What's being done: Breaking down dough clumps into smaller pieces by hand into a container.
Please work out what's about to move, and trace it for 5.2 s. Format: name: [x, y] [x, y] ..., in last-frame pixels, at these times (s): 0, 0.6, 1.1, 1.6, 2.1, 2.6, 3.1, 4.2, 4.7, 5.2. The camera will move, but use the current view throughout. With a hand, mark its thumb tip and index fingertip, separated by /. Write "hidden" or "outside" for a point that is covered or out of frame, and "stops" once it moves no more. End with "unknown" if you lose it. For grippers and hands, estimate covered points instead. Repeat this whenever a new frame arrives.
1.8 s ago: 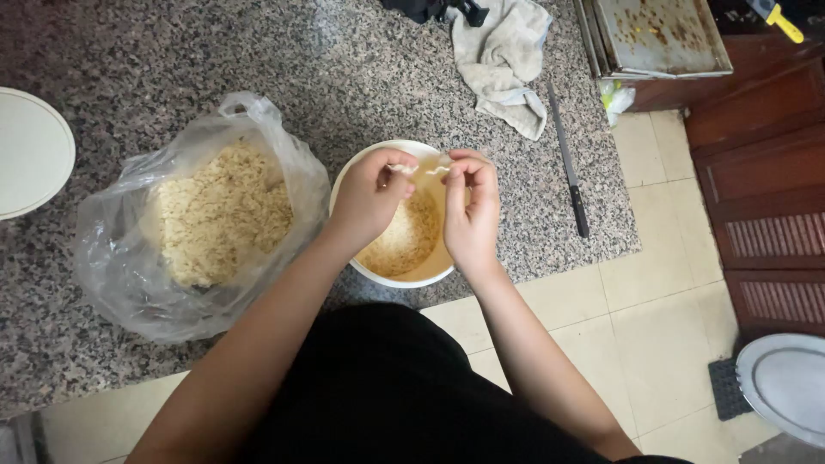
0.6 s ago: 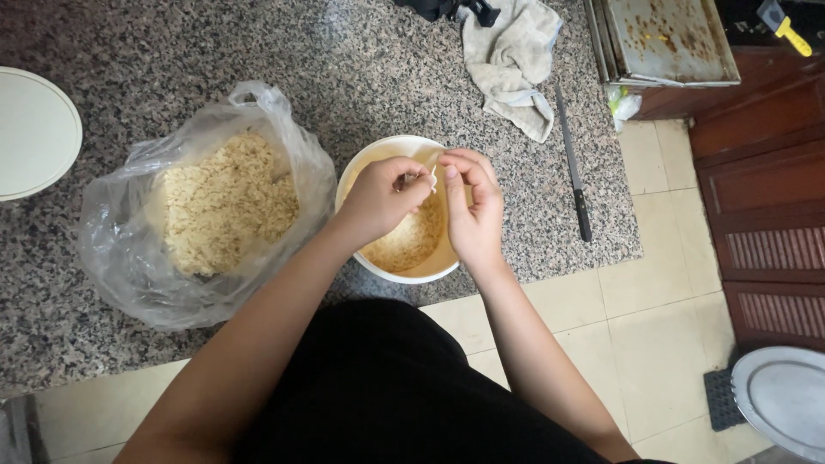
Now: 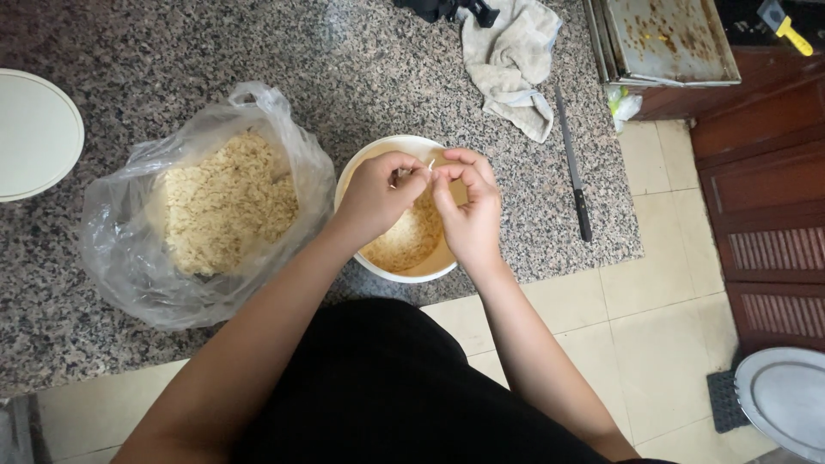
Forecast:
left hand: [425, 175]/[426, 170] [425, 178]/[422, 175] [422, 178]/[419, 173] [422, 178]/[419, 174] [418, 174]/[415, 170] [426, 177]/[424, 170] [419, 178]/[417, 173] [416, 172]/[427, 151] [416, 174]/[425, 150] [417, 177]/[417, 158]
right hand: [437, 175]/[435, 177] [435, 175]/[433, 179] [431, 174]/[430, 177] [436, 174]/[433, 179] [453, 167]/[448, 171] [437, 173]/[435, 179] [446, 171]/[443, 176] [431, 178]/[431, 172] stops

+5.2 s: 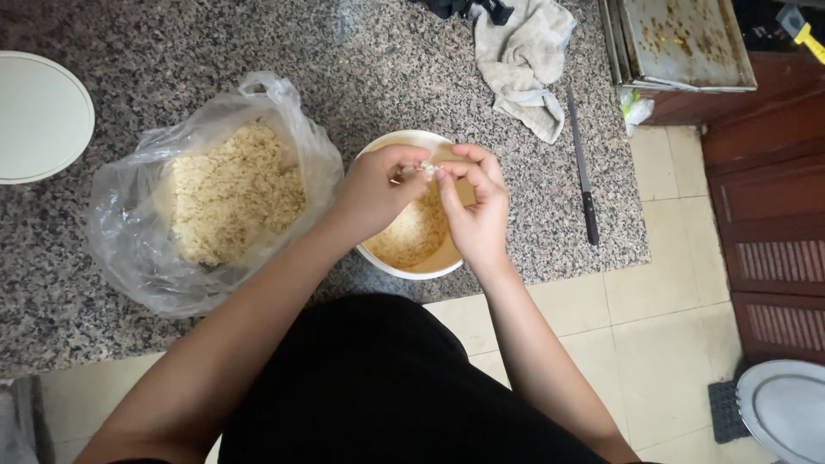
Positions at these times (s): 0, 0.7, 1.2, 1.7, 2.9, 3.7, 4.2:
left hand: [425, 172]/[426, 153] [416, 170]/[422, 163] [420, 165]/[426, 157] [413, 157]/[419, 152] [425, 175]/[425, 167] stops
right hand: [440, 172]/[438, 169] [473, 163]/[466, 167] [450, 168]/[446, 162] [450, 171]/[447, 175] [442, 172]/[440, 171] [456, 171]/[454, 173] [452, 171]/[449, 173]

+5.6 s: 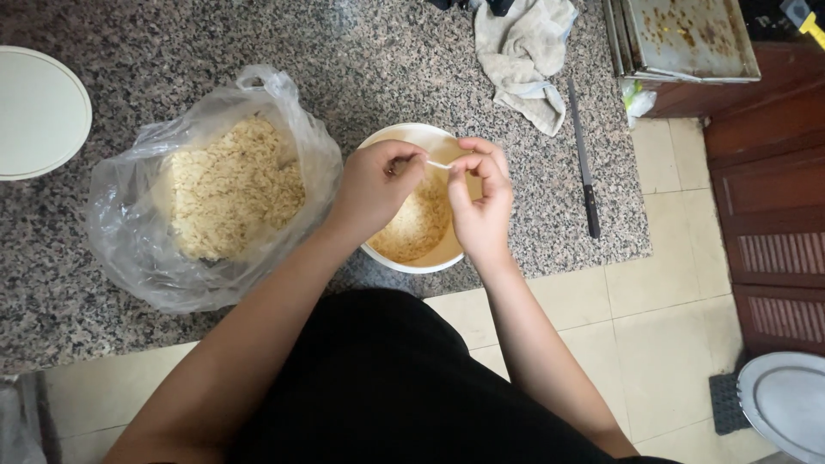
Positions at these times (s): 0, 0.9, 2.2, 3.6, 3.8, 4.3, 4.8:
small pale dough clump: [433, 164] [431, 159] [431, 164] [433, 166] [416, 167] stops
left hand: [424, 163]/[426, 158] [429, 160]/[425, 158] [426, 175]/[424, 169] [425, 173]/[424, 167] [409, 152]/[425, 149] [406, 163]/[417, 127] [400, 172]/[407, 111]
right hand: [458, 167]/[452, 170] [449, 165]/[446, 167] [443, 171]/[438, 178] [462, 168]/[460, 170] [467, 163]/[457, 177] [432, 171]/[437, 159] [428, 171]/[431, 162]

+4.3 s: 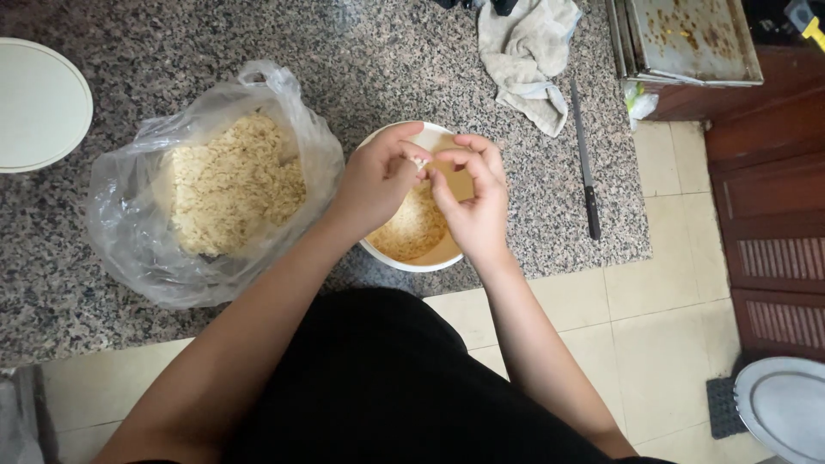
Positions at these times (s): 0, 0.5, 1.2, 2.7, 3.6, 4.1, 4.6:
small pale dough clump: [420, 162] [417, 165] [419, 163] [434, 163] [429, 158] [431, 163] [434, 153]
left hand: [408, 161]/[420, 125] [402, 171]/[410, 109] [415, 171]/[413, 116] [432, 172]/[428, 165] [429, 172]/[425, 165] [428, 170]/[422, 166] [424, 160]/[420, 158]
right hand: [434, 170]/[439, 158] [430, 170]/[433, 161] [440, 166]/[437, 167] [442, 161]/[442, 164] [438, 167]/[437, 166] [443, 167]/[442, 168] [468, 154]/[464, 159]

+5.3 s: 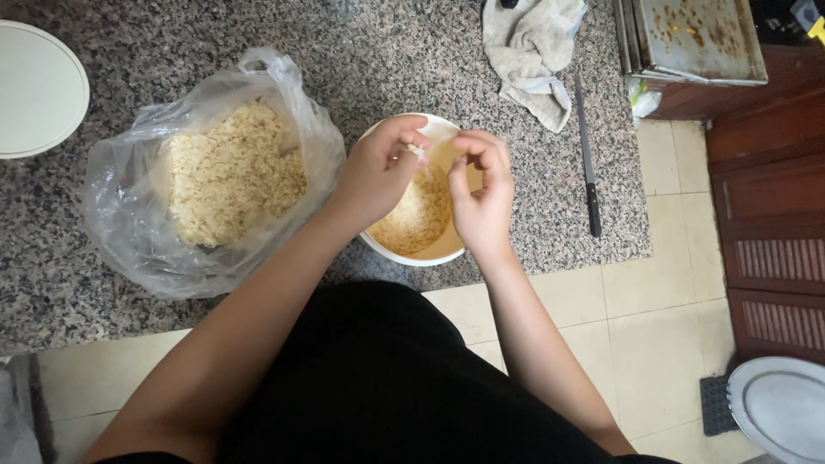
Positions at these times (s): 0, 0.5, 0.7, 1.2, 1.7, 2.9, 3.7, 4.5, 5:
left hand: [408, 151]/[423, 122] [414, 165]/[420, 106] [421, 168]/[421, 114] [417, 158]/[419, 116] [424, 164]/[424, 122] [418, 161]/[420, 119] [420, 154]/[418, 114] [419, 155]/[418, 116] [426, 154]/[420, 115]
right hand: [462, 158]/[453, 145] [435, 166]/[434, 164] [439, 164]/[437, 163] [465, 157]/[460, 157] [439, 163]/[439, 160] [455, 153]/[449, 158] [446, 160]/[445, 158] [458, 162]/[452, 166] [440, 165]/[441, 164]

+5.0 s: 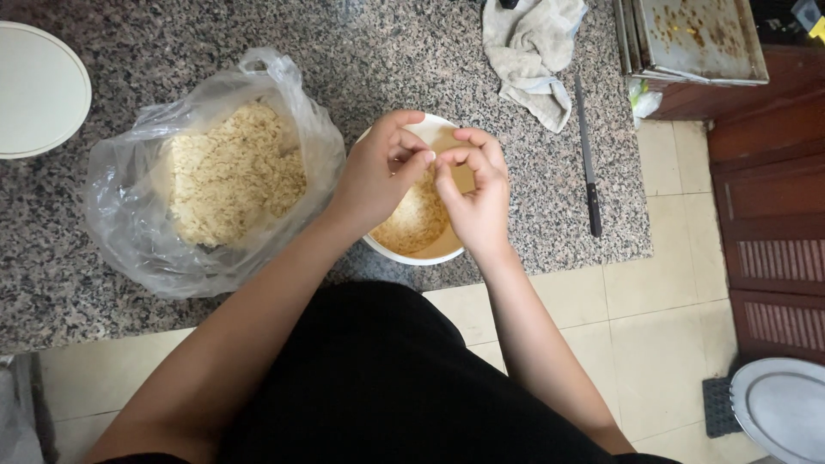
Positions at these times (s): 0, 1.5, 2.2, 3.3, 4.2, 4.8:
left hand: [427, 154]/[421, 115] [427, 160]/[424, 122] [424, 158]/[423, 123] [432, 159]/[432, 155] stops
right hand: [441, 164]/[442, 163] [439, 165]/[441, 163] [440, 165]/[443, 164] [452, 159]/[450, 162] [441, 165]/[442, 164] [459, 159]/[455, 162]

